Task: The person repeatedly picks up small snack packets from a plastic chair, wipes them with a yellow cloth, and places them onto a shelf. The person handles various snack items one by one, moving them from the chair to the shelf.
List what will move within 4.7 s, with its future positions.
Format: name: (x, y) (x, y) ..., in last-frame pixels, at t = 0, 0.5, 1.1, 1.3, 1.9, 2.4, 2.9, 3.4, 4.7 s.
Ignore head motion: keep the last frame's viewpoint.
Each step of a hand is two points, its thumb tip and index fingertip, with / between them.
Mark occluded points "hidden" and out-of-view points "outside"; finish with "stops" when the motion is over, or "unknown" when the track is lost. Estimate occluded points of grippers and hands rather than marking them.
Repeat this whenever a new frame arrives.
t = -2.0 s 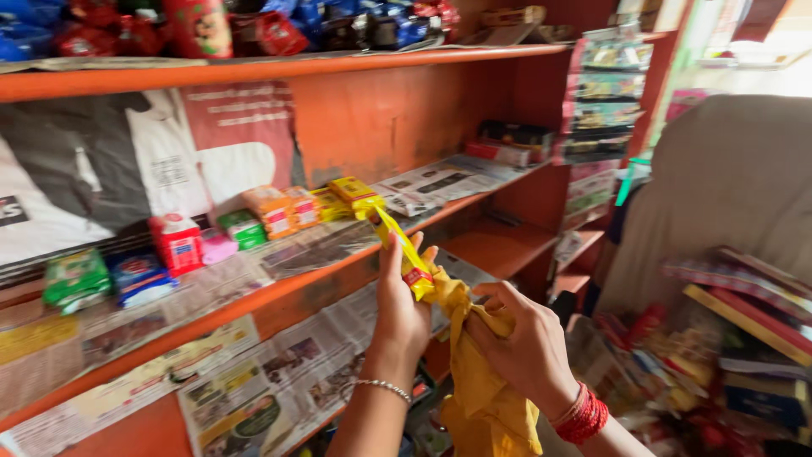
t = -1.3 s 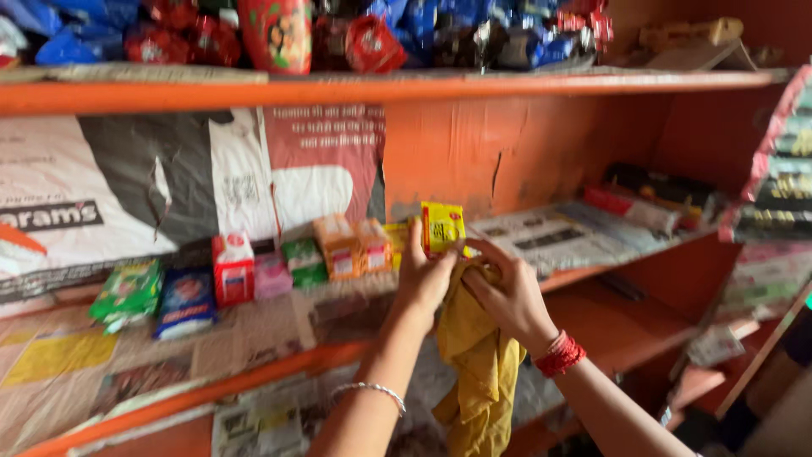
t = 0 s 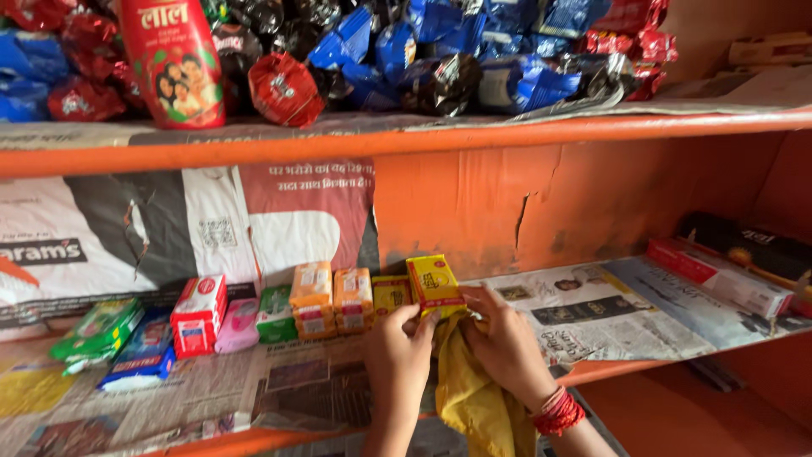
yellow cloth: (476, 394) (467, 380) (463, 388) (468, 391) (481, 431) outside outside hidden hidden
left hand: (435, 311)/(418, 306) (430, 315)/(414, 307) (428, 334)/(416, 330) (432, 331)/(417, 319) (437, 338)/(406, 311) (448, 377)/(443, 365) outside unknown
right hand: (465, 320)/(462, 286) (462, 324)/(463, 291) (461, 331)/(468, 296) (460, 334)/(468, 298) (443, 340)/(480, 301) (440, 387)/(446, 374) outside unknown

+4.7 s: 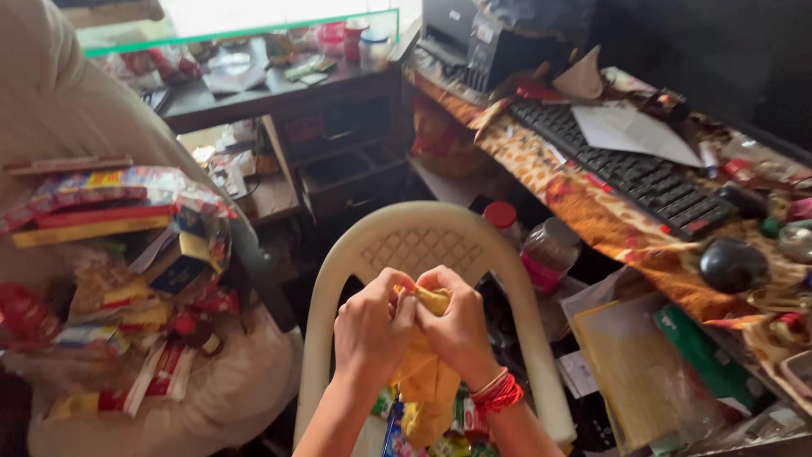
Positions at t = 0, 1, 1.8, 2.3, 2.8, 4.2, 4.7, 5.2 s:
yellow cloth: (425, 368) (374, 361) (411, 365) (402, 383) (389, 370) outside outside hidden
blue Rin soap packet: hidden (396, 327) (398, 345) (394, 348) (392, 344) outside hidden hidden
left hand: (412, 296)/(407, 289) (353, 340)/(351, 337) (402, 358)/(392, 360) (391, 363)/(387, 368) (369, 356)/(385, 366) (6, 410)/(118, 355) outside unknown
right hand: (411, 298)/(419, 288) (373, 347)/(381, 340) (414, 358)/(419, 350) (401, 369)/(407, 348) (385, 369)/(396, 356) outside/(88, 445) outside unknown

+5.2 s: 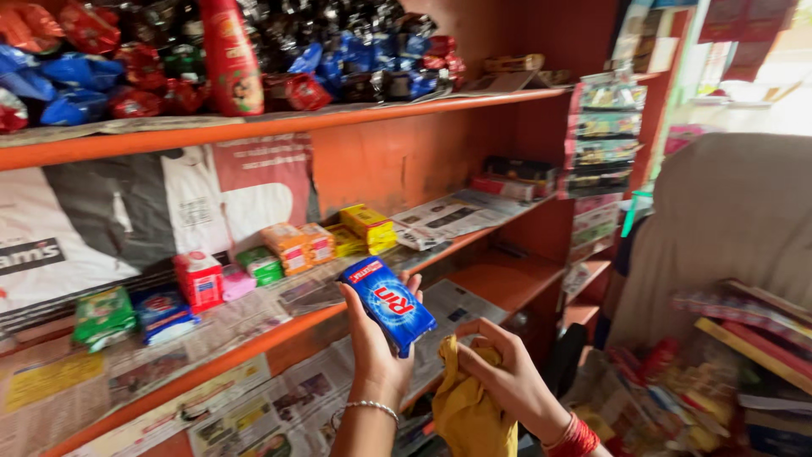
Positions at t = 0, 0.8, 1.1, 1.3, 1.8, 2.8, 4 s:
yellow cloth: (472, 409) (439, 253) (437, 267) (433, 267) (443, 271) (439, 275) (457, 307)
blue Rin soap packet: (387, 303) (403, 185) (381, 210) (377, 211) (388, 221) (390, 216) (382, 228)
left hand: (339, 290)/(389, 272) (381, 207)/(370, 203) (382, 222)/(362, 210) (379, 226)/(362, 210) (378, 230)/(364, 213) (378, 233)/(363, 217) (449, 260)/(462, 249)
right hand: (458, 353)/(452, 341) (429, 185)/(420, 193) (403, 206)/(397, 214) (399, 213)/(399, 217) (405, 229)/(400, 214) (400, 233)/(408, 209) (450, 277)/(456, 260)

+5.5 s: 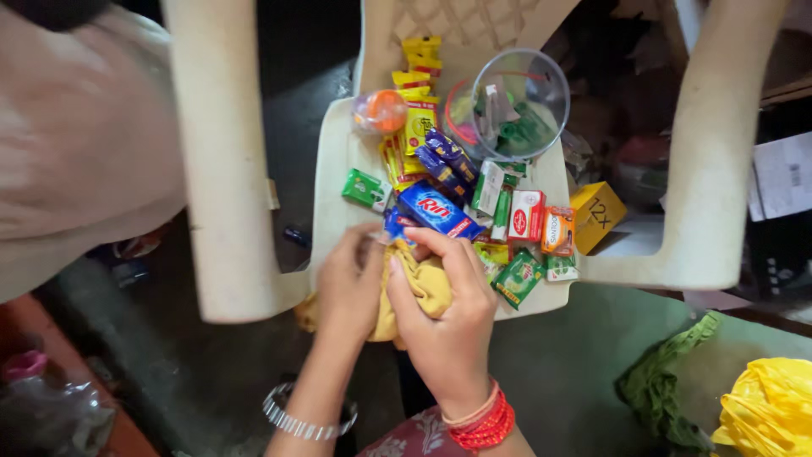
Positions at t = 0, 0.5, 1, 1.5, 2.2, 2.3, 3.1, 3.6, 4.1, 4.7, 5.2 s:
yellow cloth: (403, 289) (423, 260) (391, 324) hidden hidden hidden hidden hidden hidden hidden hidden
blue Rin soap packet: (438, 211) (416, 209) (378, 234) hidden hidden hidden hidden hidden hidden hidden hidden
left hand: (378, 246)/(374, 234) (418, 222)/(401, 228) (396, 300)/(381, 263) unknown
right hand: (396, 264)/(411, 237) (461, 224)/(474, 211) (394, 263)/(406, 251) unknown

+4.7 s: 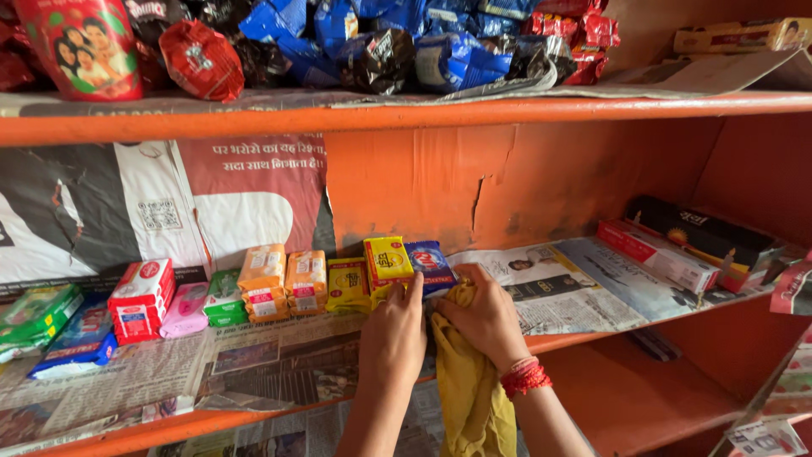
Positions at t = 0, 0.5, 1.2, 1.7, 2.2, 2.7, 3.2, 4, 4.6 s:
yellow cloth: (469, 381) (473, 394) (469, 403) (469, 406) (463, 408) (434, 427) outside hidden hidden
blue Rin soap packet: (429, 265) (428, 269) (431, 272) (426, 273) (416, 277) (410, 336) (410, 336) hidden hidden
left hand: (411, 316)/(414, 275) (412, 314)/(415, 273) (410, 314)/(413, 275) (411, 316)/(411, 278) (413, 318)/(412, 281) (419, 332)/(417, 300) outside/(538, 447) unknown
right hand: (437, 301)/(453, 270) (439, 301)/(456, 270) (437, 302)/(455, 274) (438, 305)/(452, 275) (431, 313)/(461, 268) (439, 339)/(458, 299) outside unknown

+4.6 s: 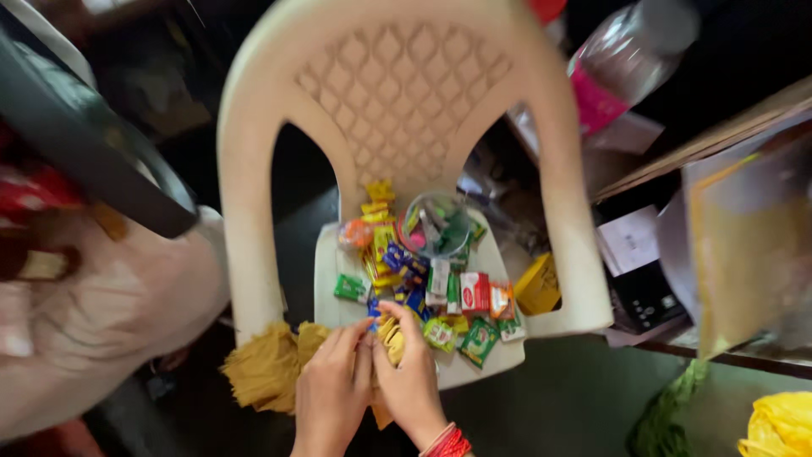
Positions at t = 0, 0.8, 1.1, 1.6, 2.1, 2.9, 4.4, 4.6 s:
yellow cloth: (311, 362) (385, 303) (391, 295) (408, 280) (324, 353) outside hidden hidden
navy and yellow soap bar packet: (400, 260) (397, 242) (397, 249) (360, 272) (322, 300) (68, 408) hidden hidden
left hand: (367, 341)/(369, 322) (413, 249)/(388, 225) (415, 251)/(387, 228) (350, 251)/(358, 239) (288, 277)/(321, 260) outside unknown
right hand: (375, 339)/(385, 307) (423, 265)/(421, 259) (426, 264)/(425, 258) (422, 250)/(410, 235) (328, 313)/(328, 272) outside unknown

